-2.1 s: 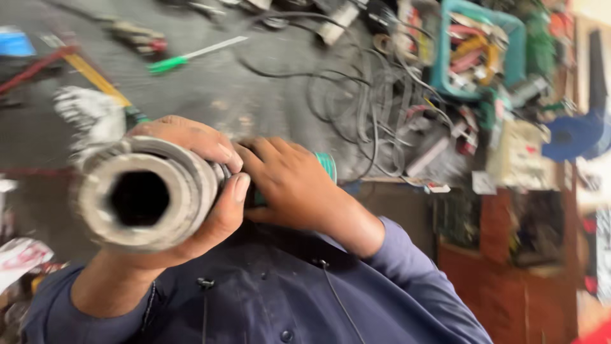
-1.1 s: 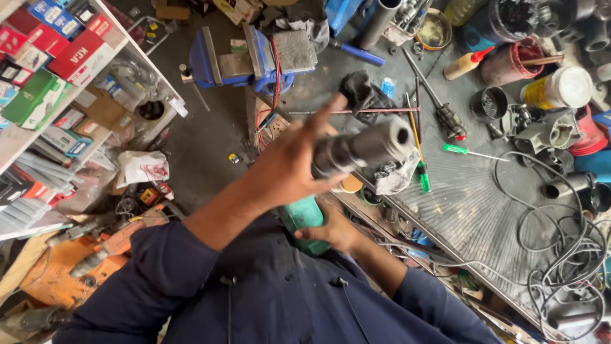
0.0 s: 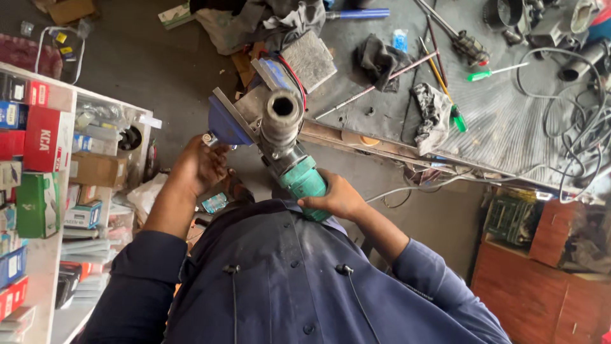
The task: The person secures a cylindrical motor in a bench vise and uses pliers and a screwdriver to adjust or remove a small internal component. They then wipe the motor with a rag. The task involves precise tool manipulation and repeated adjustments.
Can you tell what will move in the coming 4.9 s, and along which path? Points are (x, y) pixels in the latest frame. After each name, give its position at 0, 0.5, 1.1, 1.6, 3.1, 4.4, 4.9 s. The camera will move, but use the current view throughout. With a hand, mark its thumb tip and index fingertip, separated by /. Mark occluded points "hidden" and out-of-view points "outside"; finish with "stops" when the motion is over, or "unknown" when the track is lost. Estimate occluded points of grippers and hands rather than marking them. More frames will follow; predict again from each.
green and steel cylindrical motor: (288, 153) (276, 141) (277, 135) (276, 138) (279, 135) (286, 135) (286, 135)
steel vise handle: (208, 143) (237, 171) (193, 108) (209, 147) (194, 105) (216, 130) (209, 128)
left hand: (217, 105)/(244, 125) (270, 182)/(291, 165) (145, 30)/(198, 72) (235, 114)/(246, 126) outside/(138, 27) (193, 105)/(186, 98) (200, 67)/(220, 76)
right hand: (288, 202)/(297, 173) (271, 188)/(286, 163) (284, 185)/(299, 156) stops

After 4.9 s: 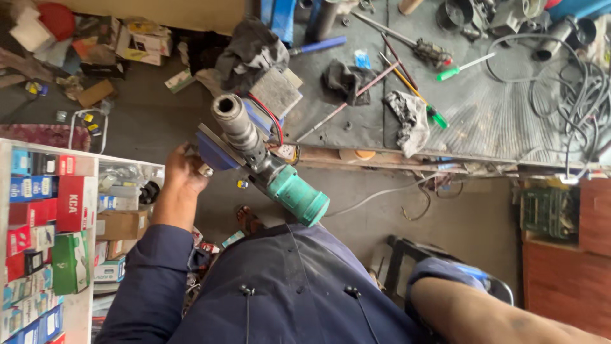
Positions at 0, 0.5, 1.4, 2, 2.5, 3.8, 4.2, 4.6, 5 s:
green and steel cylindrical motor: (264, 164) (264, 164) (264, 164) (264, 164) (264, 164) (257, 161) (237, 164) (223, 172) (223, 172)
steel vise handle: (203, 170) (203, 173) (186, 154) (179, 145) (186, 166) (204, 174) hidden hidden hidden
red T-handle wrench: (348, 101) (348, 101) (348, 101) (348, 101) (348, 101) (348, 101) (348, 101) (348, 101) (364, 88)
left hand: (186, 120)/(205, 124) (200, 114)/(205, 123) (207, 101)/(225, 116) (210, 85)/(207, 104) (192, 109)/(191, 135) (323, 318)/(299, 314) (396, 288)/(384, 280) (413, 175)/(413, 165) (398, 87)/(401, 76)

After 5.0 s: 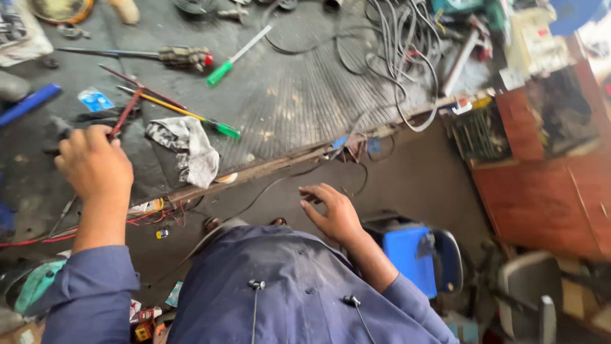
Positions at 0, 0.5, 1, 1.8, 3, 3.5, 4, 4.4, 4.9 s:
red T-handle wrench: (115, 132) (121, 108) (183, 65) hidden hidden hidden hidden hidden hidden
small dark rag: (94, 129) (102, 114) hidden hidden hidden hidden hidden hidden hidden
green-handled screwdriver with yellow shaft: (183, 112) (178, 107) (211, 61) hidden hidden hidden hidden hidden hidden
green-handled screwdriver with steel shaft: (239, 55) (239, 55) (241, 64) (242, 75) stops
left hand: (123, 126)/(108, 117) (134, 84)/(128, 76) (204, 54)/(204, 30) (285, 77)/(279, 67) unknown
right hand: (301, 205)/(299, 190) (222, 130)/(218, 111) (249, 44)/(241, 38) (434, 48)/(439, 32) (424, 16)/(426, 13) (424, 16)/(425, 12) (423, 16)/(426, 9) (408, 45)/(412, 5) (408, 49)/(406, 17)

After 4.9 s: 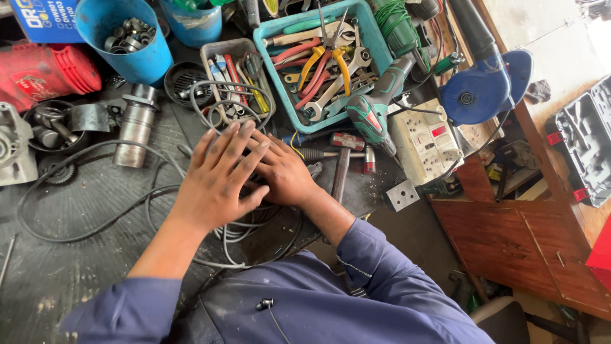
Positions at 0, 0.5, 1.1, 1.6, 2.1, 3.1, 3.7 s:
tangled grey power cable: (234, 191) (236, 191) (236, 195) (228, 192) (245, 177) (240, 192) (231, 183)
left hand: (262, 186)/(261, 139) (247, 165)/(252, 134) (246, 164)/(251, 134) (241, 166)/(252, 130) (253, 164)/(256, 133) (268, 178)/(272, 146) (293, 242)/(323, 229)
right hand: (258, 184)/(240, 155) (253, 177)/(250, 160) (251, 176)/(248, 160) (248, 174)/(245, 156) (156, 300)/(100, 343) unknown

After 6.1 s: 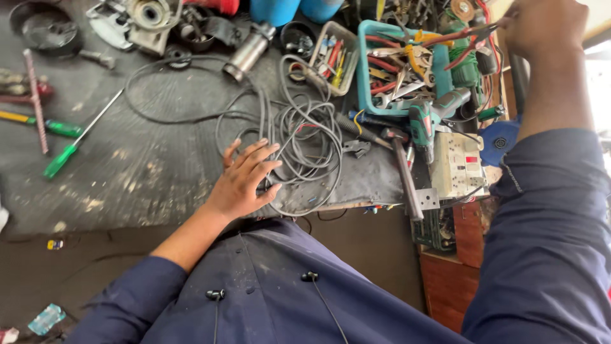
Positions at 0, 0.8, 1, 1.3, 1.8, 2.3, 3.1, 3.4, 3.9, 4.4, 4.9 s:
red-handled pliers: (466, 40) (101, 210) (97, 233) (99, 259) outside outside outside outside outside hidden hidden
small yellow-handled screwdriver: (339, 73) (339, 73) (339, 73) (348, 55) (311, 56) outside outside outside outside outside outside
left hand: (285, 181)/(282, 159) (128, 209)/(120, 177) (123, 230)/(114, 196) (119, 253)/(107, 219) (28, 329)/(32, 295) outside outside outside unknown
right hand: (498, 15)/(505, 11) (277, 153)/(281, 139) (317, 94)/(326, 83) (321, 37)/(350, 35) (296, 40)/(297, 32) outside outside unknown

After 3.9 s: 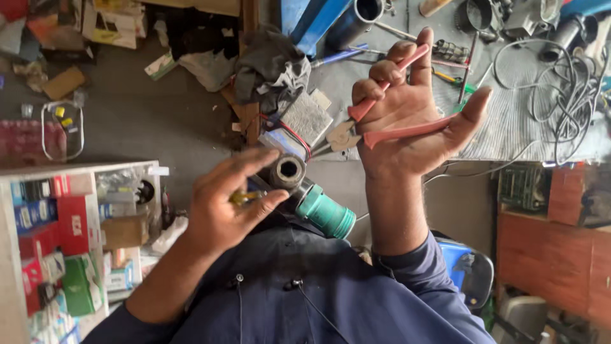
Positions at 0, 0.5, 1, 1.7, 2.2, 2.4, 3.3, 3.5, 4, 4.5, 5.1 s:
red-handled pliers: (382, 119) (373, 112) (336, 97) (329, 86) (338, 76) (333, 84) (333, 96) (344, 112) (355, 91) (346, 103) (334, 97)
small yellow-handled screwdriver: (246, 197) (251, 197) (250, 197) (253, 197) (251, 196) (251, 197) (248, 198) (247, 198) (248, 196) (240, 196) (259, 202)
left hand: (284, 195)/(270, 152) (283, 191)/(274, 152) (283, 192)/(274, 154) (285, 192)/(278, 153) (284, 191)/(278, 153) (285, 192)/(277, 154) (284, 195)/(273, 156) (282, 194)/(270, 157) (284, 191)/(276, 153) (254, 200)/(244, 166) (259, 216)/(267, 187)
right hand: (493, 91)/(425, 53) (530, 121)/outside (483, 111)/(301, 18) (454, 89)/(270, 12) (434, 64)/(317, 24) (405, 118)/(302, 33) (326, 124)/(273, 58) (353, 150)/(302, 67) (349, 119)/(324, 51) (326, 123)/(319, 65) (322, 120)/(291, 24)

